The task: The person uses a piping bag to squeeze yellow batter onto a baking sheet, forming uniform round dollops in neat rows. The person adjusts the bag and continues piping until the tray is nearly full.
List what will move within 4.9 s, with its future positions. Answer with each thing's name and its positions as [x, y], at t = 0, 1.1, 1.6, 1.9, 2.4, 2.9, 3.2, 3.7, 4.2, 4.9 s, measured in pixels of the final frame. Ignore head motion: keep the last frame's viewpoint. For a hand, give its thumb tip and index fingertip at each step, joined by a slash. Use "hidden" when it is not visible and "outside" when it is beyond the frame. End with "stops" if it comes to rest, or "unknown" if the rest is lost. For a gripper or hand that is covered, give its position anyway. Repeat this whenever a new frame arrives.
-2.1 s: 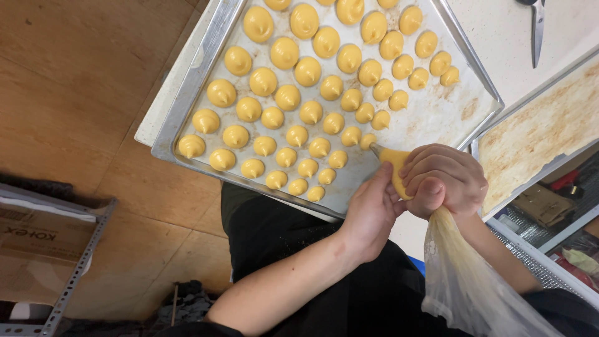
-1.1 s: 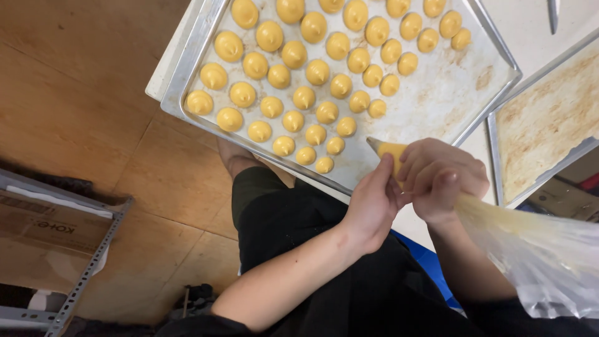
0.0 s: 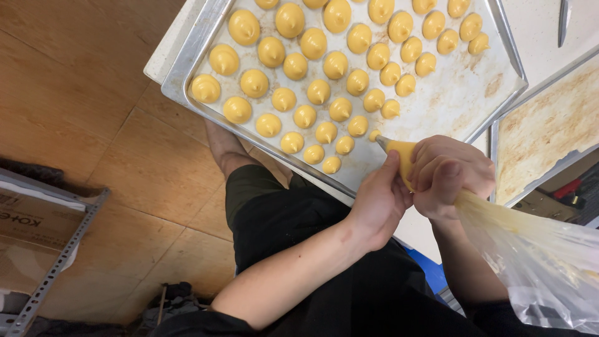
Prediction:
clear piping bag with yellow batter: [442, 183] [475, 210] [521, 264] [533, 299] outside [452, 286] [439, 241] [464, 215] [458, 198] [418, 189]
left hand: [391, 153]/[419, 156] [413, 162]/[445, 173] [468, 204]/[475, 206] [550, 331]/[558, 281] outside [390, 248]/[397, 249] [377, 202]/[396, 212] [360, 191]/[367, 152] [382, 209]/[384, 198] [370, 158]/[391, 169]
right hand: [456, 158]/[425, 186] [521, 223]/[465, 202] outside/[529, 253] [586, 286]/[585, 224] [453, 281]/[426, 247] [509, 299]/[453, 295] [498, 264]/[429, 255] [535, 248]/[467, 230] [513, 219]/[447, 214] [459, 217]/[405, 202]

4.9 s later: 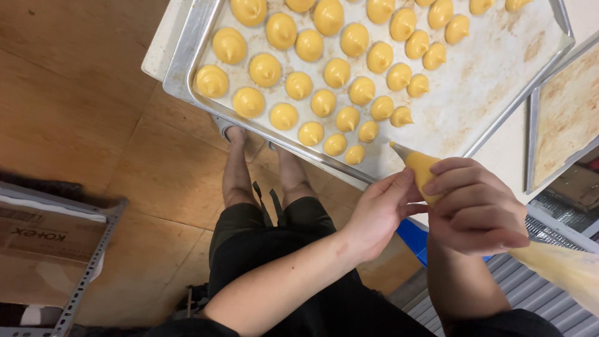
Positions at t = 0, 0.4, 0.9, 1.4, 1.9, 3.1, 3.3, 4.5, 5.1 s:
clear piping bag with yellow batter: [468, 206] [465, 203] [467, 202] [469, 202] [478, 217] [452, 235] [452, 236] [560, 241] outside
left hand: [405, 169]/[430, 179] [406, 168]/[430, 179] [407, 169]/[430, 178] [409, 169]/[434, 178] [414, 177]/[436, 190] [395, 194]/[425, 199] [396, 194]/[426, 200] [488, 200]/[505, 211] [526, 112]/[558, 119]
right hand: [532, 247]/[454, 222] [531, 239]/[452, 218] [537, 235]/[456, 218] [541, 233]/[459, 218] [552, 258]/[467, 231] [499, 274]/[435, 242] [500, 274]/[437, 243] outside/[554, 254] outside

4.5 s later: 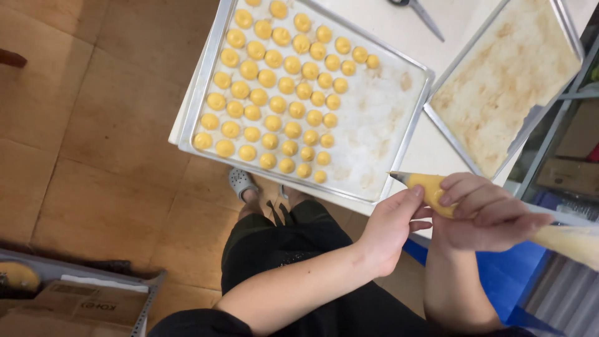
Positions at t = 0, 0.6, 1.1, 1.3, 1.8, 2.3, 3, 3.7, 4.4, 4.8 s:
clear piping bag with yellow batter: [479, 210] [477, 122] [462, 109] [462, 107] [457, 105] [460, 104] [466, 103] [444, 124] [441, 121] [440, 120]
left hand: [417, 189]/[436, 196] [419, 120]/[444, 120] [410, 112]/[436, 109] [409, 112]/[435, 109] [404, 111]/[430, 108] [405, 109]/[432, 108] [410, 110]/[437, 108] [396, 127]/[420, 123] [394, 125]/[419, 120] [394, 123]/[420, 118]
right hand: [549, 226]/[481, 222] [533, 110]/[475, 133] [499, 96]/[455, 122] [496, 93]/[451, 121] [486, 91]/[449, 118] [497, 90]/[452, 118] [501, 95]/[458, 118] [448, 115]/[429, 133] [435, 111]/[428, 132] [441, 109]/[429, 130]

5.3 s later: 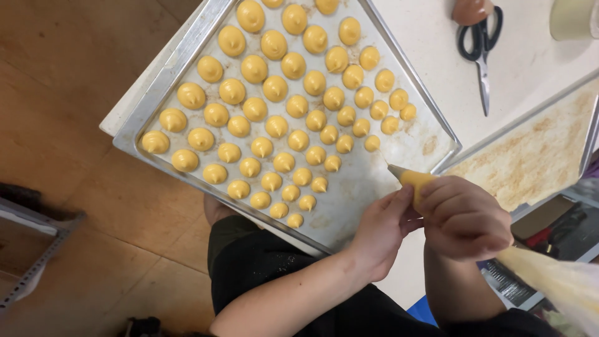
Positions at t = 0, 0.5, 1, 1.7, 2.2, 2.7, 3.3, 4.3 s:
clear piping bag with yellow batter: [461, 220] [470, 239] [502, 258] [506, 230] [470, 225] [464, 221] [459, 221] [477, 241]
left hand: [404, 187]/[426, 195] [421, 208]/[435, 213] [498, 272]/[481, 241] [431, 229]/[439, 221] [409, 199]/[433, 201] [406, 193]/[433, 202] [403, 194]/[430, 200] [415, 205]/[440, 213]
right hand: [505, 245]/[447, 225] [521, 250]/[456, 236] [537, 251]/[506, 242] [575, 247]/[494, 238] [529, 259]/[456, 236] [512, 252]/[448, 234] [510, 251]/[447, 236] [528, 278]/[459, 249]

